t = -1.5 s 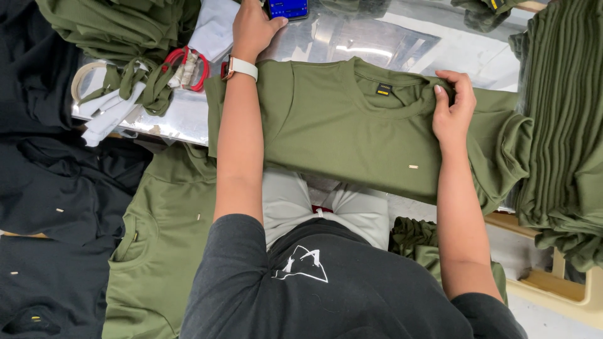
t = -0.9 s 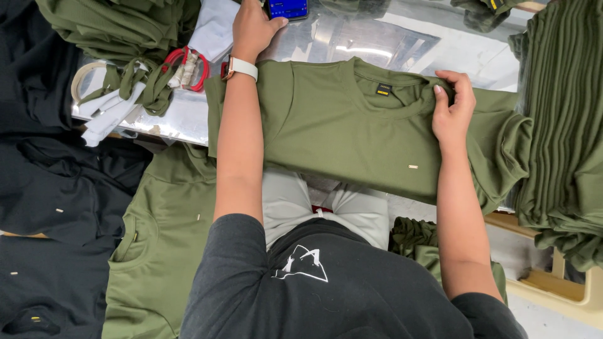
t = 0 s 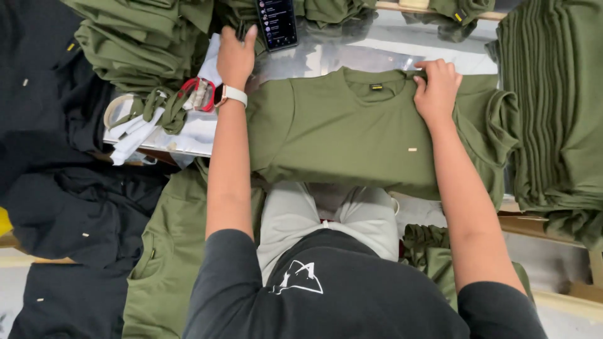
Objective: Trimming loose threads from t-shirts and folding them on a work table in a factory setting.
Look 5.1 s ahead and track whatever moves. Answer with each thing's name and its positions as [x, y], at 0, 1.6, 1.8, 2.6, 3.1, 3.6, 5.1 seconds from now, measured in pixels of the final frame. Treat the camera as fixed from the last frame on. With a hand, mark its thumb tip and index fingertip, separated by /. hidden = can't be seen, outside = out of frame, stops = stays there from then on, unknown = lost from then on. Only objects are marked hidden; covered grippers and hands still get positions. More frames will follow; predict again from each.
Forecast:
olive green t-shirt: [367, 132] [379, 122] [383, 120] [380, 129] [379, 129] [380, 129] [387, 124]
left hand: [253, 27]/[233, 30] [325, 78]/[337, 83] [352, 78]/[363, 77] unknown

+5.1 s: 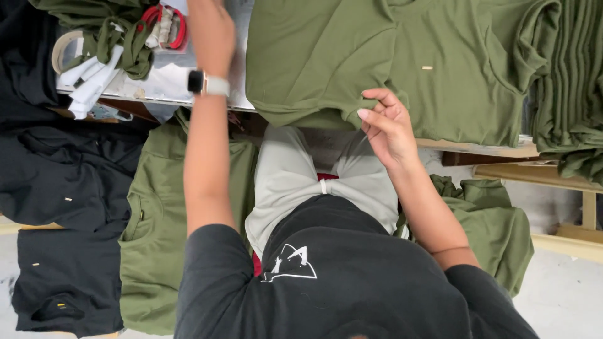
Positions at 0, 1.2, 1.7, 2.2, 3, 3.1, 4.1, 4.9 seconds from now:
black thread snips: hidden [328, 106] [322, 103] [315, 97] [315, 107] [331, 102] [321, 99] [317, 102]
right hand: [362, 113]/[367, 96] [357, 109]/[371, 101] [354, 112]/[374, 104] [353, 112]/[373, 107] [370, 99]/[377, 92] [374, 100]/[374, 92] [338, 115]/[356, 87] [363, 98]/[358, 98]

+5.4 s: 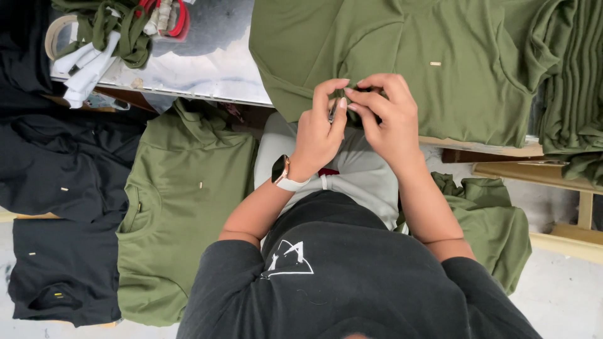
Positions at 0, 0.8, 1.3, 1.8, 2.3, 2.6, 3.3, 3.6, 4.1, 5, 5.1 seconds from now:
olive green t-shirt: [396, 58] [398, 49] [397, 45] [398, 46] [399, 47] [409, 41] stops
black thread snips: [333, 106] outside [306, 30] stops
left hand: [340, 102]/[346, 85] [313, 17]/[302, 4] unknown
right hand: [352, 98]/[350, 93] [339, 92]/[347, 86] [342, 93]/[345, 84] [341, 85]/[346, 82] [341, 85]/[346, 81] outside outside outside outside outside outside

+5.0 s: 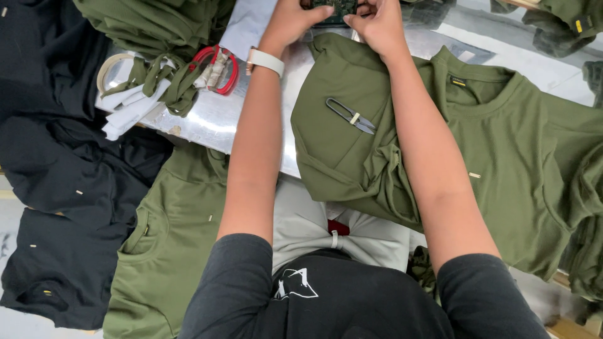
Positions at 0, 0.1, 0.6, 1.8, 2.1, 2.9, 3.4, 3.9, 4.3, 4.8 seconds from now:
left hand: [330, 10]/[312, 6] [322, 11]/[306, 8] [332, 5]/outside [317, 14]/outside [316, 15]/outside [326, 9]/outside [332, 4]/outside [318, 18]/outside [318, 14]/outside [318, 14]/outside
right hand: [346, 15]/[360, 5] [347, 13]/[358, 1] [346, 1]/[367, 14] [347, 10]/[364, 12] [343, 13]/[366, 13] [344, 11]/[361, 10] [347, 1]/[368, 13] [349, 10]/[363, 12] stops

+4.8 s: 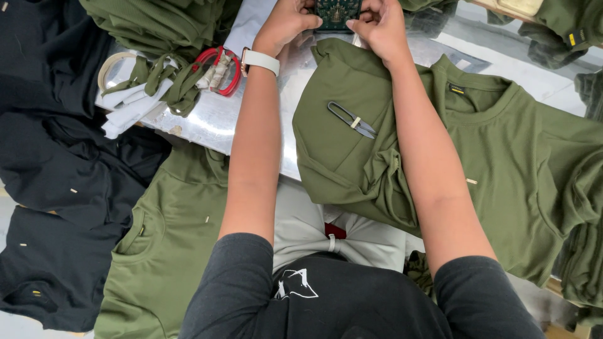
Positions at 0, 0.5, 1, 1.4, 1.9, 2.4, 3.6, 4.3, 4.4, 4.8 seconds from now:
black thread snips: [352, 121] [352, 121] [352, 121] [352, 121] [352, 121] [352, 121] [352, 121] [388, 147] [392, 154] [397, 167]
left hand: [320, 21]/outside [324, 19]/outside [333, 17]/outside [320, 25]/outside [323, 28]/outside [329, 32]/outside [354, 87]/[362, 66] [405, 174]/[381, 154] [403, 179]/[386, 164] [406, 190]/[390, 175]
right hand: [348, 20]/[361, 16] [347, 15]/[368, 18] [351, 12]/[370, 18] [355, 20]/[366, 18] [348, 15]/[361, 5] outside/[365, 8] [596, 279]/[597, 270] [420, 207]/[422, 204] [412, 199]/[416, 196] [410, 197]/[417, 192]

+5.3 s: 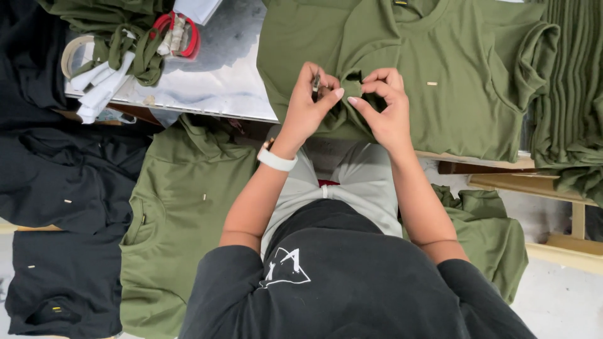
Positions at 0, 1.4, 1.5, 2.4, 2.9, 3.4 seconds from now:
olive green t-shirt: [399, 71] [396, 70] [393, 73] [391, 73] [375, 77] [370, 68]
black thread snips: [317, 85] [332, 102] [317, 99] [193, 69] stops
left hand: [339, 87]/[320, 85] [341, 99]/[337, 89] [256, 67]/[249, 57] outside [501, 100]/[493, 29] [481, 102]/[474, 38]
right hand: [352, 97]/[360, 93] [351, 116]/[349, 102] [391, 108]/[391, 89] outside/[602, 29] [593, 51]/outside outside

